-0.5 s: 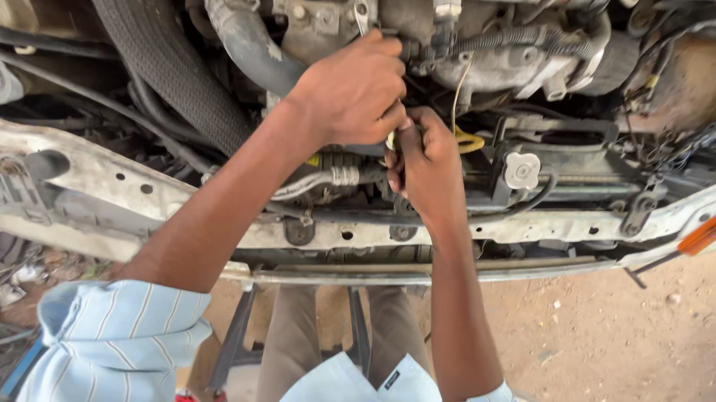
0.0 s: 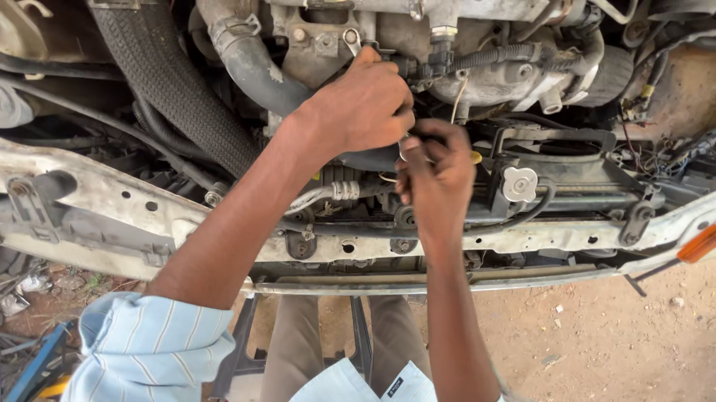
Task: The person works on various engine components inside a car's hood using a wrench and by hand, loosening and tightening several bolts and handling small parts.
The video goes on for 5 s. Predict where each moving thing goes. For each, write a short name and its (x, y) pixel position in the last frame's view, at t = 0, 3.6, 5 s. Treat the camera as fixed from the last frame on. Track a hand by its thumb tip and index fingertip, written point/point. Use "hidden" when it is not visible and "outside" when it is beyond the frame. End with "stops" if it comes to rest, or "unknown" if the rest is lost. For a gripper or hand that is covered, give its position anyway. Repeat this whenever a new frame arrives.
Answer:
silver combination wrench: (383, 100) hidden (546, 249)
left hand: (408, 123)/(385, 122) (329, 46)/(322, 46) (372, 5)/(350, 3)
right hand: (413, 135)/(416, 129) (610, 239)/(623, 237) (601, 210)/(596, 226)

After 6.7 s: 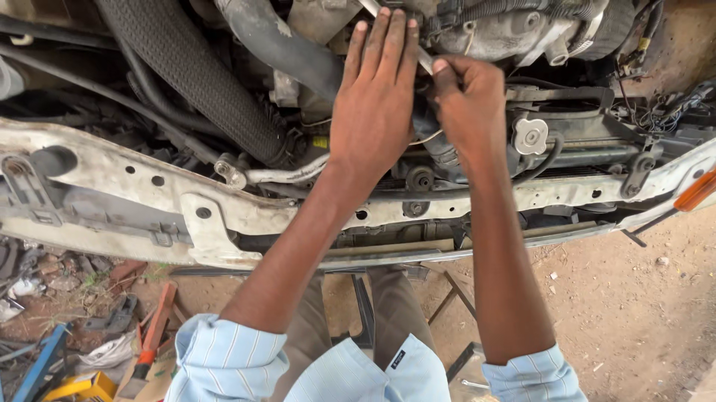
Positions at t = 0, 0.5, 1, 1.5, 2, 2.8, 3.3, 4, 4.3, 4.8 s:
silver combination wrench: (412, 47) (431, 55) (435, 17) (408, 34) outside (416, 21) outside outside outside (419, 18)
left hand: (398, 85)/(407, 21) (416, 69)/(400, 35) (417, 66)/(411, 0) (419, 47)/outside (409, 39)/outside (420, 38)/(420, 0) (406, 45)/outside (408, 42)/outside (407, 37)/outside (417, 32)/outside
right hand: (438, 63)/(426, 69) (439, 61)/(446, 64) (477, 9)/(487, 5) (454, 43)/(446, 49) outside (452, 44)/(455, 54) outside outside outside (458, 30)/(456, 33)

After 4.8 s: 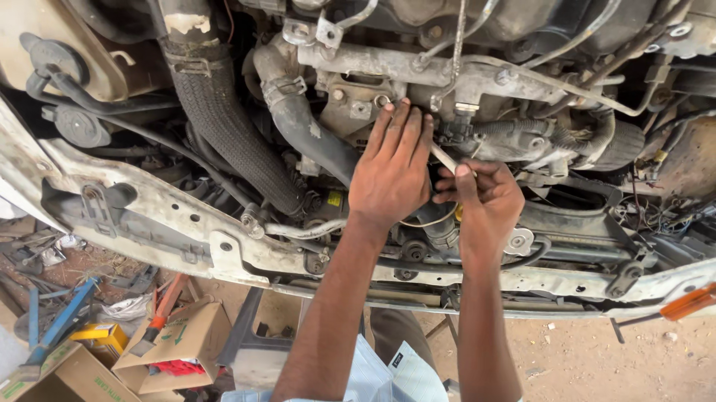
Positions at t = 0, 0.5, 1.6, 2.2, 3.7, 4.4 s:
silver combination wrench: (431, 146) (442, 135) (443, 134) (427, 155) (450, 100) (451, 109)
left hand: (425, 160)/(425, 116) (411, 163)/(419, 109) (417, 162)/(422, 114) (418, 165)/(419, 124) (413, 163)/(417, 104) (414, 161)/(419, 102)
right hand: (463, 163)/(463, 161) (480, 145)/(484, 144) (490, 142)/(492, 139) (454, 180)/(463, 173) (511, 93)/(520, 85) (500, 94)/(499, 92)

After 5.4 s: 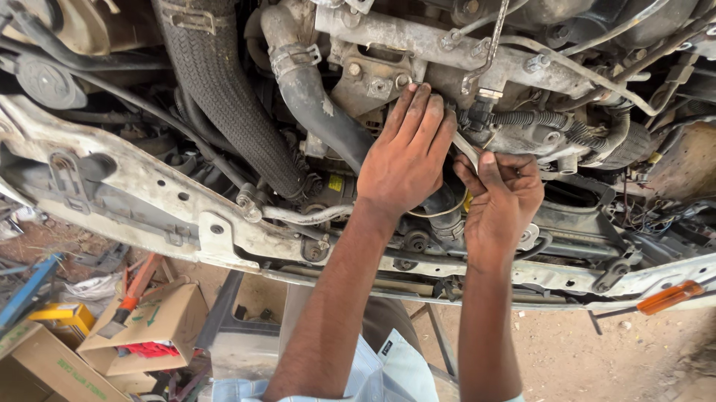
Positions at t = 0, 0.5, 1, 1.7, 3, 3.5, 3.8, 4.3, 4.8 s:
silver combination wrench: (450, 133) (442, 135) (472, 82) (447, 135) (442, 135) (456, 114) (466, 94) (473, 82) (449, 126)
left hand: (441, 146)/(444, 109) (437, 144)/(440, 110) (430, 142)/(444, 71) (440, 145)/(438, 105) (452, 145)/(437, 112) (429, 143)/(440, 88) (430, 144)/(440, 74) (426, 142)/(441, 80) (437, 141)/(440, 97)
right hand: (488, 154)/(497, 158) (461, 165)/(475, 152) (532, 75)/(548, 78) (473, 161)/(478, 155) (454, 157)/(454, 158) (488, 124)/(499, 121) (519, 80)/(537, 76) (538, 67)/(550, 75) (475, 150)/(486, 150)

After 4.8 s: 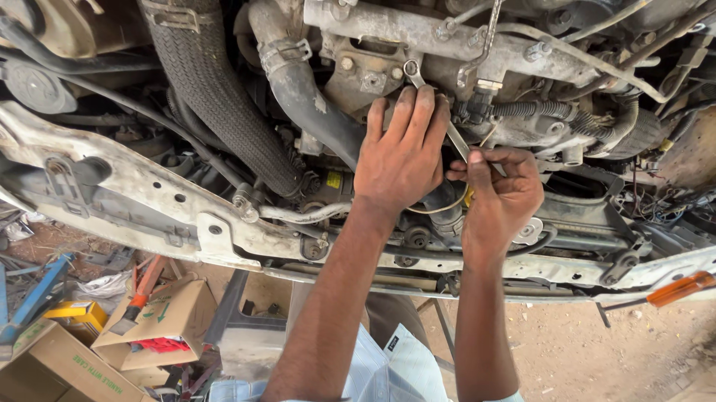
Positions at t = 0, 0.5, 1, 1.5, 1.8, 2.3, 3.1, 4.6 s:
silver combination wrench: (447, 126) (437, 131) (474, 74) (468, 77) (471, 85) (603, 276) (582, 199) (559, 200)
left hand: (435, 142)/(437, 96) (437, 146)/(432, 96) (424, 141)/(435, 79) (422, 137)/(432, 77) (427, 133)/(438, 85) (433, 137)/(434, 89) unknown
right hand: (475, 151)/(486, 151) (453, 158)/(469, 143) (539, 67)/(556, 69) (539, 62)/(559, 57) (550, 97)/(563, 86) (598, 331)/(591, 306) (573, 206)/(586, 221) (558, 209)/(571, 218)

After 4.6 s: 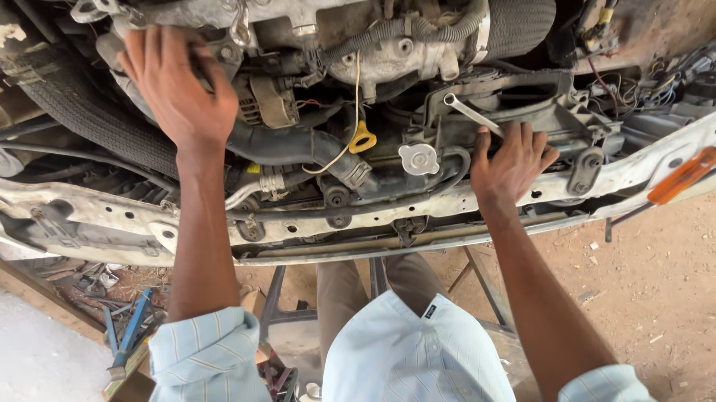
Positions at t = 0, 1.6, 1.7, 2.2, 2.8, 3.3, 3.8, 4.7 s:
left hand: (208, 52)/(205, 45) (228, 55)/(212, 54) (222, 71)/(212, 59) (233, 53)/(207, 70) (229, 53)/(221, 34) (228, 60)/(222, 36) (239, 57)/(214, 46) (221, 70)/(219, 46)

